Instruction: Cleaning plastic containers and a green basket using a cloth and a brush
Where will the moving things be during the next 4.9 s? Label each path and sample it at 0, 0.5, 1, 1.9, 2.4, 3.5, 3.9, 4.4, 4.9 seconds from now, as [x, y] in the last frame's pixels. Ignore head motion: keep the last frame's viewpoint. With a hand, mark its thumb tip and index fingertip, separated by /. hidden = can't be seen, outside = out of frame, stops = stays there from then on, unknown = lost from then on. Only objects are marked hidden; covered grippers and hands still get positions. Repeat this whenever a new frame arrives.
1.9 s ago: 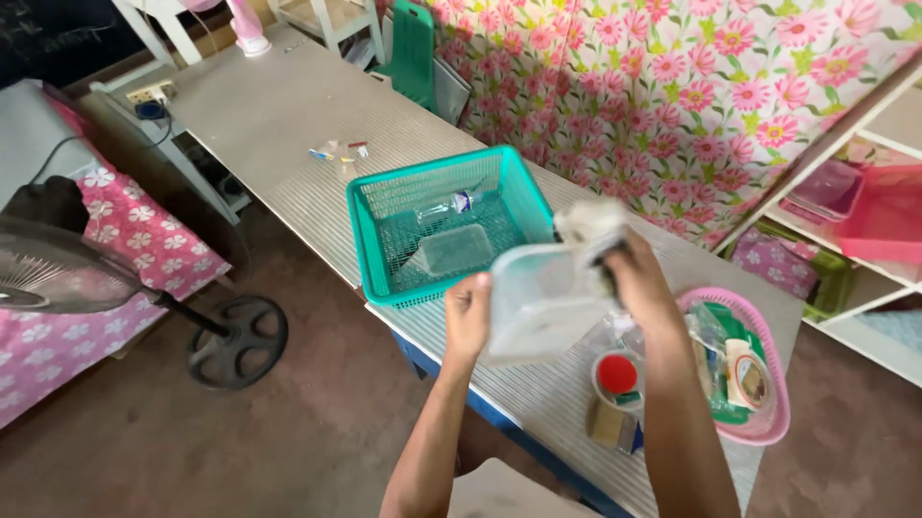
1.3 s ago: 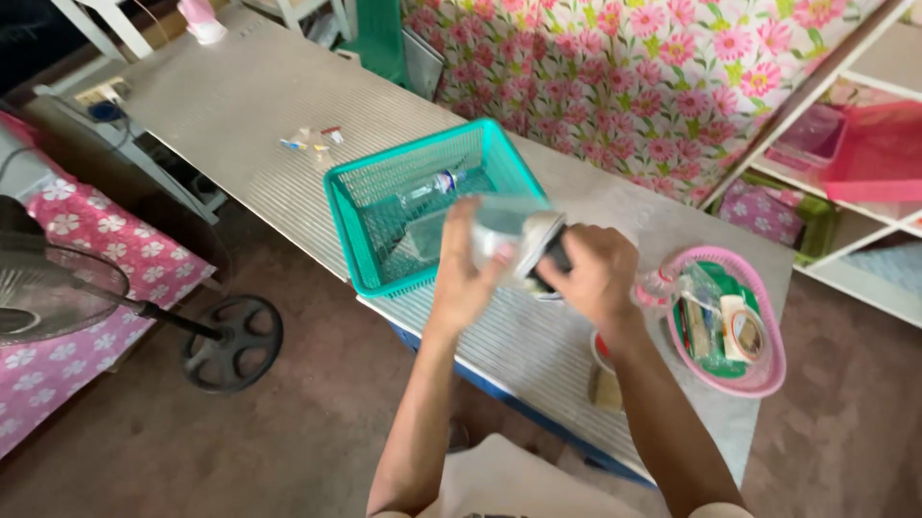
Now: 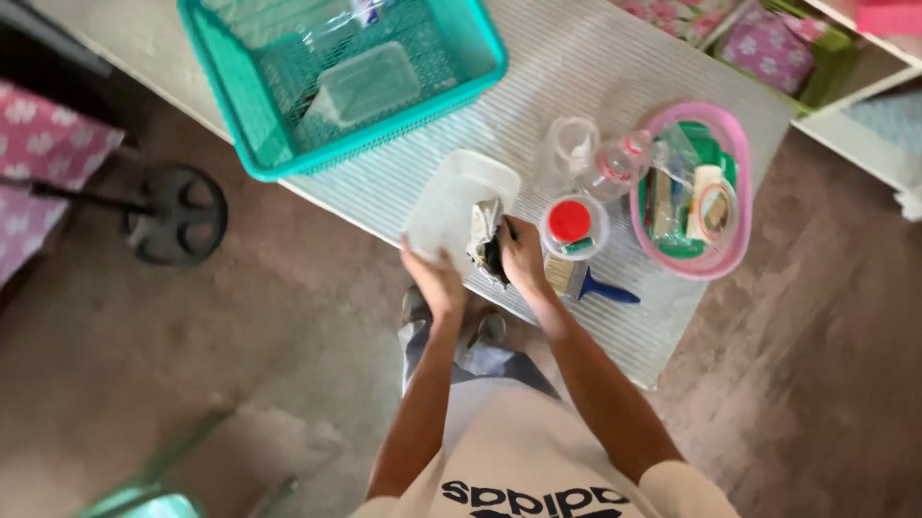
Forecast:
whitish rectangular plastic container: [455, 210] [482, 238] stops
clear rectangular plastic container: [369, 82] [369, 82] [370, 123] [357, 16] [438, 142] [444, 177] [461, 195] [452, 170] [478, 218]
black and white cloth: [488, 239] [454, 173] [409, 107] [359, 6] [392, 200] [496, 144] [523, 155] [484, 200] [528, 191]
left hand: [445, 250]/[404, 232] [382, 172]/[378, 157] [353, 135]/[326, 118] [316, 54]/[314, 18] [398, 222]/[396, 192] [413, 220]/[400, 167] [424, 235]/[418, 182] [476, 229]/[463, 180] [495, 252]/[476, 191]
right hand: [498, 224]/[491, 241] [483, 153]/[467, 153] [419, 64]/[405, 87] [336, 61]/[357, 59] [404, 262]/[359, 225] [506, 196]/[511, 147] [530, 203]/[533, 166] [447, 246]/[471, 218] [532, 231]/[537, 201]

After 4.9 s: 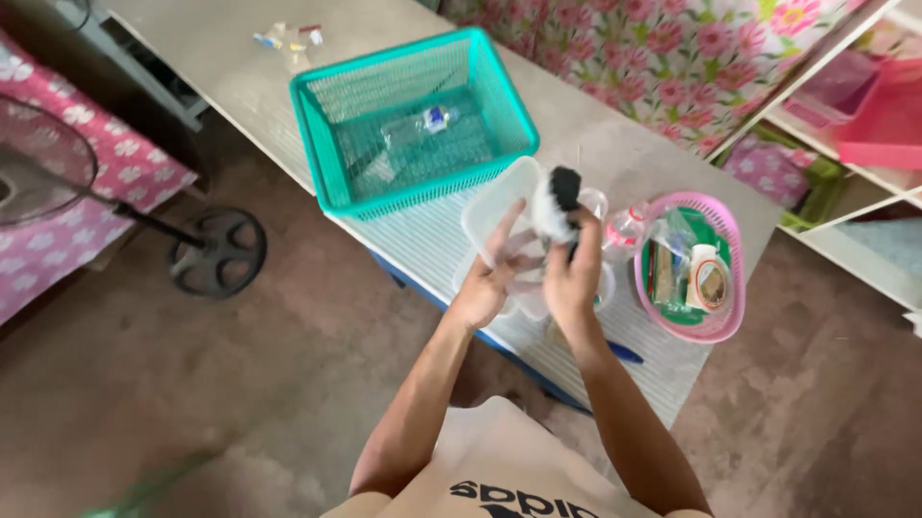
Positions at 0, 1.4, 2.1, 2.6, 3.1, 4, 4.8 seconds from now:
clear rectangular plastic container: [510, 230] [601, 286] [637, 246] [615, 245] [617, 254] [651, 262] [514, 268]
black and white cloth: [558, 204] [588, 218] [639, 234] [689, 216] [717, 240] [629, 274] [542, 260]
left hand: [521, 259]/[511, 204] [588, 263]/[591, 267] [599, 254]/[617, 251] [591, 246]/[607, 236] [574, 257]/[587, 246] [605, 292]/[623, 279] [498, 280]/[495, 253]
right hand: [558, 241]/[564, 214] [603, 252]/[598, 220] [641, 271]/[641, 221] [666, 264]/[683, 210] [683, 264]/[723, 256] [618, 301]/[611, 263] [529, 277]/[544, 262]

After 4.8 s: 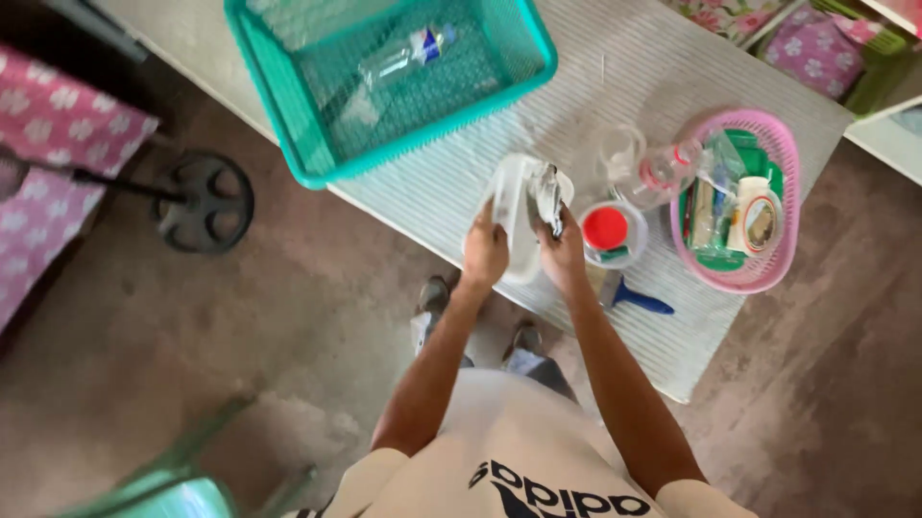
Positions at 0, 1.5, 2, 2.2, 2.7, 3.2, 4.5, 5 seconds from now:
clear rectangular plastic container: [516, 213] [482, 206] stops
black and white cloth: [547, 199] [423, 36] [511, 14] [564, 36] [774, 155] [866, 200] [764, 190] [842, 221]
clear bottle with blue label: [406, 56] outside outside [458, 34] [659, 252] [734, 299] [708, 220] [769, 259]
left hand: [499, 230]/[492, 198] [397, 52]/outside [434, 122]/outside [486, 165]/[480, 31] [621, 281]/[647, 163] [712, 297]/[714, 186] [552, 220]/[666, 97] [500, 278]/[664, 121]
right hand: [534, 222]/[550, 200] [425, 64]/[437, 42] outside [446, 14]/outside [667, 155]/[706, 79] [821, 186]/[828, 155] [662, 218]/[712, 172] [716, 249]/[782, 187]

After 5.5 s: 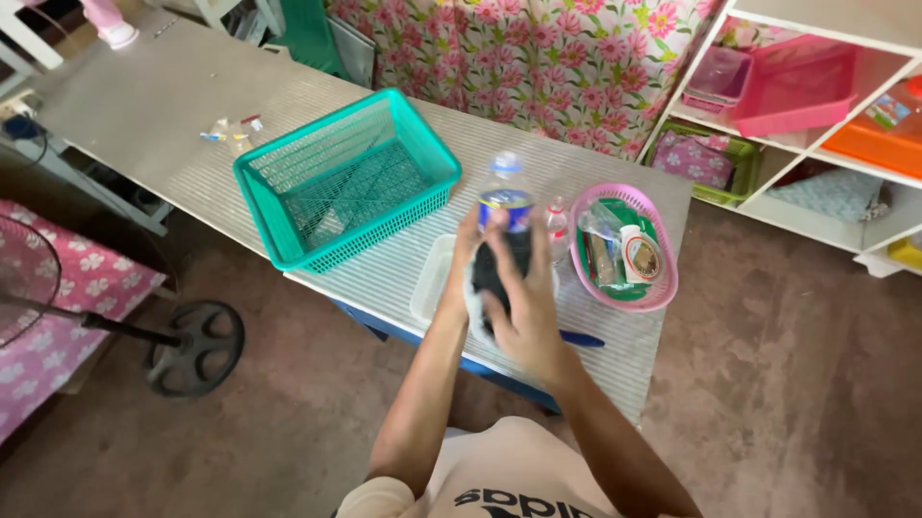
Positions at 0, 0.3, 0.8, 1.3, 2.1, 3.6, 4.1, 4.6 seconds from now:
black and white cloth: [497, 276] [529, 268] [560, 228] [563, 205] [472, 174] [389, 172] [332, 210] [326, 210]
clear bottle with blue label: [503, 230] [513, 245] [522, 220] [516, 210] [385, 209] [366, 204] [345, 275] [355, 272]
left hand: [511, 210]/[518, 204] [519, 231]/[521, 223] [524, 199]/[540, 194] [544, 225]/[515, 193] [394, 230]/[403, 210] [383, 242]/[372, 199] [342, 273]/[378, 263] [382, 277]/[381, 229]
right hand: [479, 288]/[489, 233] [521, 242]/[544, 193] [502, 274]/[544, 222] [550, 259]/[573, 225] [509, 159]/[495, 141] [405, 172]/[391, 146] [320, 227]/[335, 203] [307, 220]/[327, 207]

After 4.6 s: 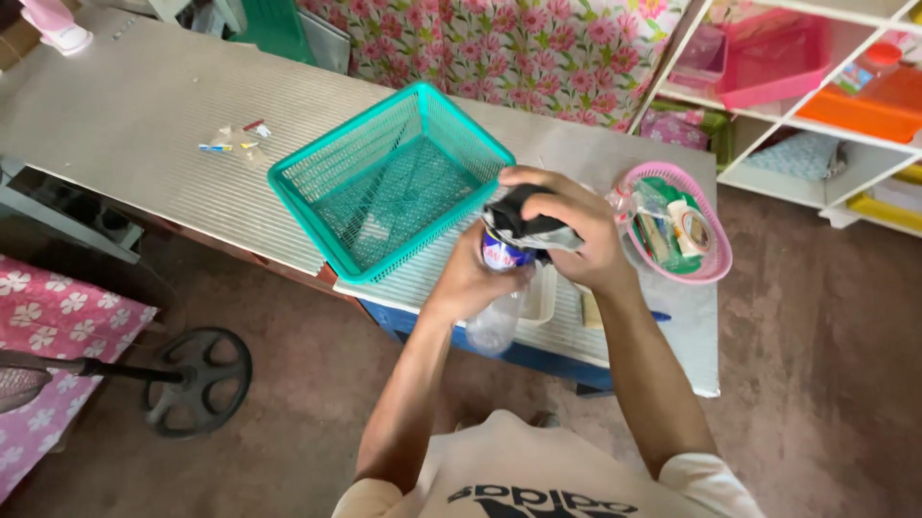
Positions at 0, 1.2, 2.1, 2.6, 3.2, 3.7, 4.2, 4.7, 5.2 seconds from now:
black and white cloth: [530, 220] [525, 199] [479, 286] [509, 187] [499, 287] [587, 230] [694, 228] [683, 248] [678, 252]
clear bottle with blue label: [500, 281] [474, 241] [436, 199] [496, 221] [471, 187] [574, 244] [708, 227] [678, 201] [680, 169]
left hand: [532, 282]/[522, 232] [500, 237]/[500, 213] [436, 177]/[446, 184] [476, 184]/[478, 178] [456, 179]/[475, 178] [551, 236]/[548, 216] [622, 211]/[630, 209] [613, 194]/[581, 200] [610, 174]/[584, 168]
right hand: [519, 233]/[520, 216] [524, 195]/[521, 185] [482, 280]/[471, 277] [513, 187]/[508, 174] [497, 287]/[496, 276] [583, 242]/[584, 212] [705, 231]/[685, 213] [676, 256]/[684, 232] [671, 256]/[677, 237]

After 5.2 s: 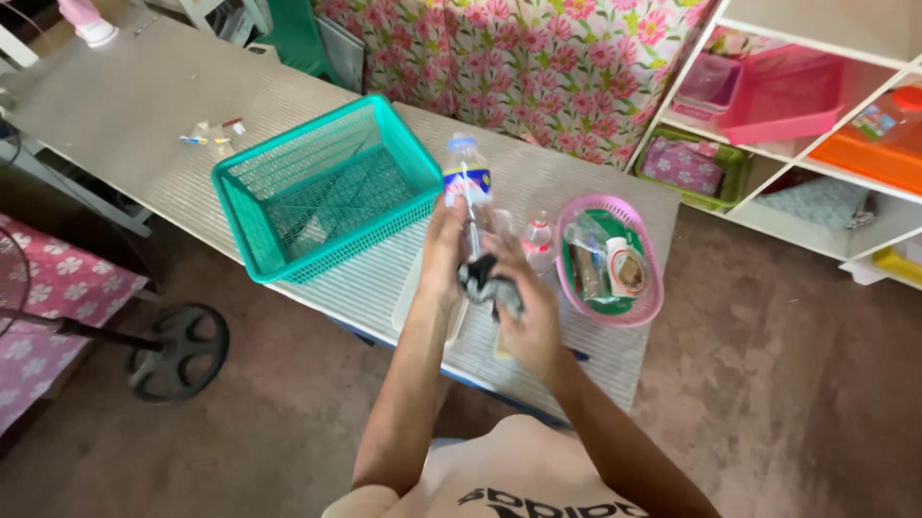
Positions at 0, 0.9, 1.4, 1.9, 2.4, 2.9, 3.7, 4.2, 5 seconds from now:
black and white cloth: [490, 286] [546, 210] [529, 302] [559, 297] [552, 301] [520, 307] [544, 316] [515, 288] [519, 309]
clear bottle with blue label: [470, 204] [517, 250] [525, 239] [529, 242] [509, 261] [453, 264] [453, 264] [425, 258] [375, 240]
round clear container with red lid: [510, 287] [510, 287] [510, 287] [510, 287] [510, 287] [510, 287] [507, 291] [478, 271] [494, 281]
left hand: [460, 200]/[456, 191] [513, 230]/[522, 214] [512, 239]/[499, 207] [527, 259]/[489, 227] [521, 288]/[480, 258] [474, 300]/[446, 273] [490, 313]/[477, 286] [443, 294]/[434, 278] [429, 293]/[396, 262]
right hand: [489, 290]/[483, 272] [546, 210]/[549, 176] [540, 277]/[530, 265] [578, 300]/[571, 277] [549, 288]/[555, 276] [520, 293]/[521, 283] [537, 311]/[547, 293] [503, 281]/[510, 273] [510, 296]/[520, 294]

